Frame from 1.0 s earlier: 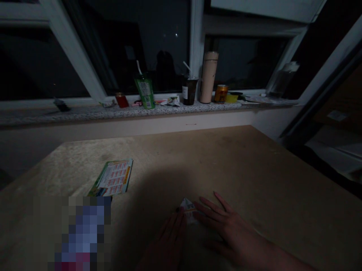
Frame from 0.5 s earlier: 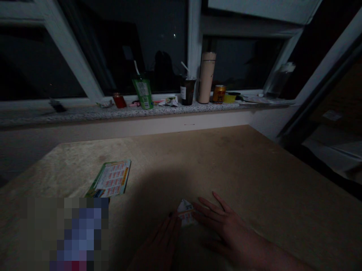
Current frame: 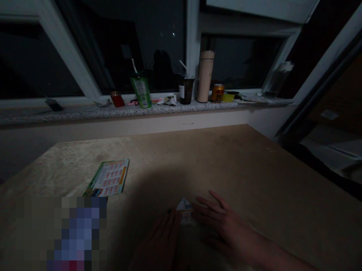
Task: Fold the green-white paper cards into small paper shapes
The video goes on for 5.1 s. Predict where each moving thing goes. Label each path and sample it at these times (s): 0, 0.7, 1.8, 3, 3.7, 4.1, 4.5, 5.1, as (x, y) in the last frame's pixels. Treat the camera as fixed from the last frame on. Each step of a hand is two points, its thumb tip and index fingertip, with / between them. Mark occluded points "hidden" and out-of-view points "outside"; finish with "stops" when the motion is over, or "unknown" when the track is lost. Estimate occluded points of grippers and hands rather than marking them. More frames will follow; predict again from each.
small folded green-white paper: (184, 212) (191, 221) (192, 224) (192, 213) (190, 217) (189, 212) stops
left hand: (183, 256)/(182, 219) (182, 234)/(188, 209) (174, 222)/(186, 216) (174, 213)/(179, 206) (172, 210)/(178, 203) (189, 255)/(200, 223) (186, 238)/(198, 219) (185, 227)/(195, 216)
right hand: (207, 241)/(191, 217) (203, 238)/(187, 215) (203, 237)/(191, 223) (202, 215)/(205, 219) (205, 217)/(198, 218) (205, 218)/(196, 213) (210, 220)/(208, 212) (206, 216)/(204, 208)

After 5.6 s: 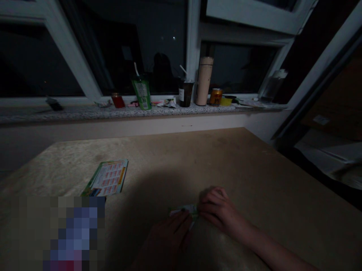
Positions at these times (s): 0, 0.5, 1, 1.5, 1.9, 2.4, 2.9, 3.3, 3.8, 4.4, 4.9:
small folded green-white paper: (188, 213) (183, 212) (182, 213) (185, 213) (185, 212) (185, 212) (185, 212) (185, 219) (178, 219) stops
left hand: (186, 230)/(194, 219) (189, 252)/(195, 222) (195, 261)/(200, 220) (198, 259)/(200, 221) (202, 267)/(200, 220) (201, 264)/(200, 220) (201, 268)/(199, 222) (168, 226)/(176, 213) (158, 222)/(174, 213) (163, 212)/(175, 212) (169, 223)/(173, 221)
right hand: (200, 215)/(197, 214) (197, 210)/(196, 211) (195, 211)/(197, 213) (201, 215)/(202, 205) (203, 215)/(199, 203) (199, 214)/(200, 204) (200, 215)/(199, 204) (199, 215)/(198, 206) (176, 234)/(181, 226) (181, 228)/(181, 226) (177, 230)/(179, 227)

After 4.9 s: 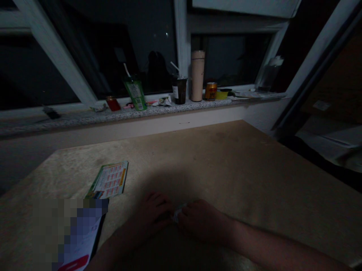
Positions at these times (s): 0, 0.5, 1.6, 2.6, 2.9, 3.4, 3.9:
left hand: (170, 219)/(174, 218) (172, 219)/(174, 218) (171, 211)/(175, 212) (166, 208)/(174, 210) (169, 215)/(175, 207) (174, 217)/(175, 207) (174, 217)/(175, 206)
right hand: (179, 226)/(181, 223) (177, 229)/(182, 223) (182, 238)/(173, 224) (182, 235)/(173, 223) (183, 235)/(173, 223) (194, 225)/(175, 217) (199, 210)/(188, 202)

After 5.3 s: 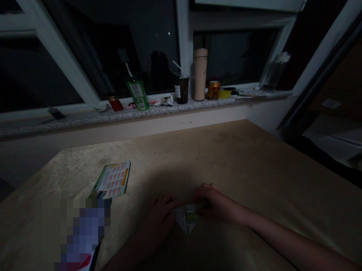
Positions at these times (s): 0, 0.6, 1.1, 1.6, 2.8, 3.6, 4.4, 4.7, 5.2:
small folded green-white paper: (187, 217) (187, 221) (189, 222) (190, 222) (190, 223) (191, 221) (192, 222) (190, 220) (187, 216)
left hand: (172, 215)/(187, 206) (172, 215)/(187, 211) (170, 225)/(188, 216) (171, 237)/(189, 220) (168, 233)/(189, 220) (182, 240)/(191, 225) (180, 245)/(192, 228) (178, 238)/(191, 222) (179, 237)/(190, 222)
right hand: (200, 212)/(193, 206) (192, 212)/(191, 210) (194, 217)/(193, 218) (200, 219)/(196, 220) (200, 221)/(200, 224) (200, 223)/(199, 225) (205, 229)/(195, 220) (201, 232)/(189, 216) (196, 239)/(186, 213)

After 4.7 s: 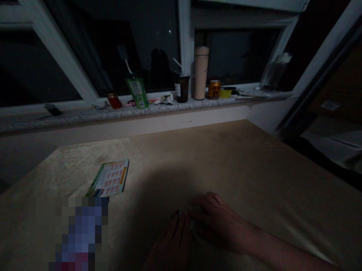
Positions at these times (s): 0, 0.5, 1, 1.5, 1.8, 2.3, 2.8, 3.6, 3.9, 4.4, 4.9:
small folded green-white paper: (188, 219) (186, 215) (179, 217) (183, 218) (186, 220) (187, 218) (189, 220) (190, 217) (190, 216) (191, 214) (189, 205)
left hand: (176, 237)/(189, 221) (177, 236)/(188, 221) (185, 245)/(192, 222) (190, 255)/(190, 223) (192, 254)/(186, 222) (190, 249)/(186, 219) (187, 245)/(188, 216) (186, 226)/(188, 213) (183, 228)/(189, 219) (176, 218)/(187, 210) (176, 209)/(187, 196)
right hand: (199, 231)/(187, 216) (195, 238)/(185, 212) (195, 240)/(183, 211) unknown

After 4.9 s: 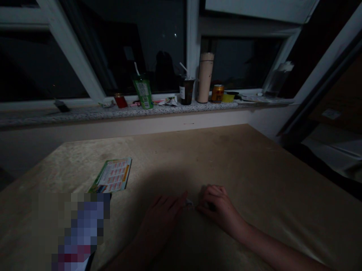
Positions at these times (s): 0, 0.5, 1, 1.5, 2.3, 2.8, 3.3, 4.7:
small folded green-white paper: (189, 204) (188, 202) (188, 202) (187, 201) (187, 202) (186, 201) (187, 201) (177, 201)
left hand: (177, 208)/(188, 195) (178, 208)/(185, 192) (176, 212)/(187, 197) (193, 248)/(195, 206) (198, 250)/(199, 208) (197, 252)/(197, 205) (198, 255)/(197, 207) (166, 212)/(165, 203)
right hand: (198, 207)/(203, 209) (198, 205)/(203, 206) (198, 206)/(202, 206) (198, 206)/(201, 207) (201, 216)/(197, 211) (197, 225)/(192, 206) (200, 219)/(195, 215) (184, 208)/(175, 195)

